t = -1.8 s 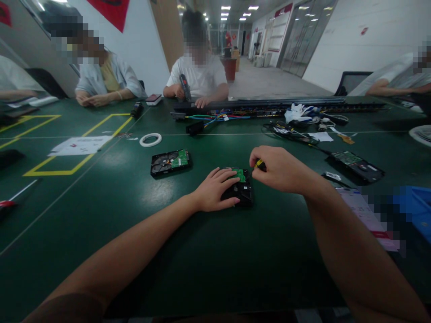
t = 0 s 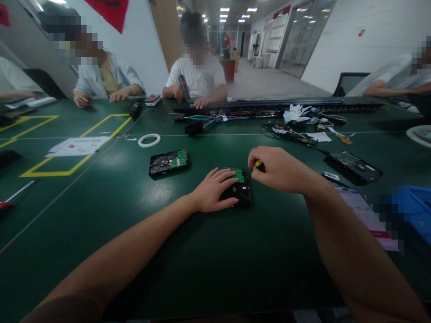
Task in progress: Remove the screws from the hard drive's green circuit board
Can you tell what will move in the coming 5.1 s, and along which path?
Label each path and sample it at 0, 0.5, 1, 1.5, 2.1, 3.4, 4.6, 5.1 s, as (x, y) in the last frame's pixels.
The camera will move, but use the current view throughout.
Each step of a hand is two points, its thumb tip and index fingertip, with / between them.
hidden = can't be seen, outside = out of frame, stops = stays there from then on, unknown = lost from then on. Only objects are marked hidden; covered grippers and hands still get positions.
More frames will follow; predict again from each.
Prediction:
black and yellow screwdriver: (258, 165) (258, 165) (260, 165) (259, 163) (264, 159) (261, 160) (255, 161) (257, 164)
right hand: (256, 170)/(253, 170) (257, 170)/(253, 170) (257, 170)/(253, 171) (257, 168)/(253, 169) (261, 164)/(258, 164) (257, 165)/(255, 164) (250, 164)/(250, 160) (253, 167)/(252, 163)

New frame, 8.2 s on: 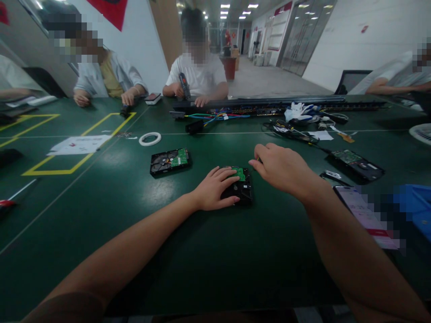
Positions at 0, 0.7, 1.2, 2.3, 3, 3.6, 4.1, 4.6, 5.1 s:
right hand: (253, 161)/(257, 159) (248, 162)/(252, 159) (251, 161)/(255, 159) (251, 163)/(250, 159) (254, 162)/(251, 160) (258, 165)/(251, 160) (256, 163)/(251, 158) (250, 163)/(252, 157) (254, 163)/(248, 157)

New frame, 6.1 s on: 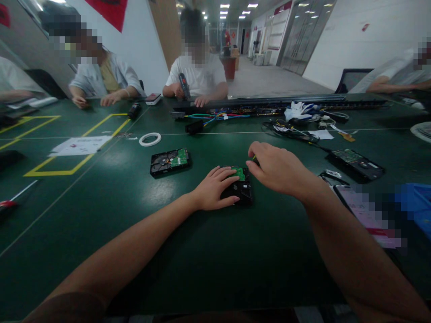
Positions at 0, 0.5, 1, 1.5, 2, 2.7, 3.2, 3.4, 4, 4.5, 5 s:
right hand: (250, 161)/(250, 157) (252, 160)/(250, 155) (247, 159)/(253, 158) (249, 157)/(256, 158) (253, 159)/(255, 159) (253, 159)/(253, 157) (253, 160)/(252, 157) (252, 164)/(249, 152) (251, 163)/(254, 159) (254, 170)/(246, 164) (248, 155)/(253, 157)

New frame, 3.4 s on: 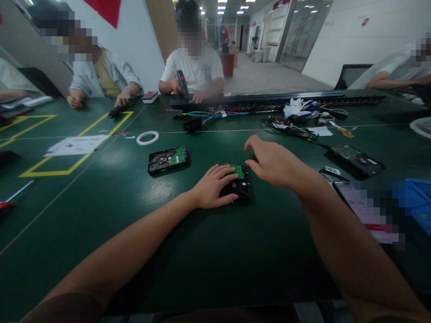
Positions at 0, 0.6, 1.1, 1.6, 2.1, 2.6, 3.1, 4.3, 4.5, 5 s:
right hand: (251, 160)/(247, 149) (250, 160)/(253, 156) (253, 167)/(245, 161) (247, 152)/(252, 154) (257, 163)/(248, 163) (245, 155)/(251, 153) (254, 163)/(247, 161) (247, 157)/(253, 156) (249, 154)/(254, 153) (251, 155)/(253, 155)

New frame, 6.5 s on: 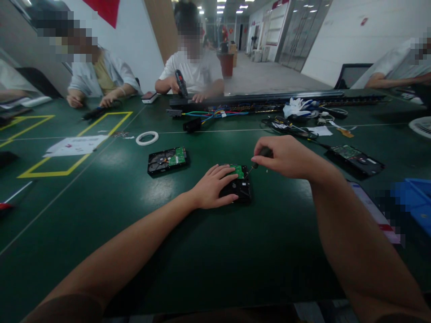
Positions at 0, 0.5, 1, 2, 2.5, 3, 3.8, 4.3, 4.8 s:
black and yellow screwdriver: (261, 157) (262, 157) (263, 157) (249, 154) (249, 153) (260, 151) (258, 152) (255, 154) (252, 156)
right hand: (254, 158)/(257, 159) (261, 155)/(261, 154) (260, 155)/(261, 154) (242, 162)/(245, 157) (242, 159)/(244, 154) (251, 152)/(254, 152) (249, 153)/(252, 152) (247, 156)/(249, 155) (245, 157)/(248, 156)

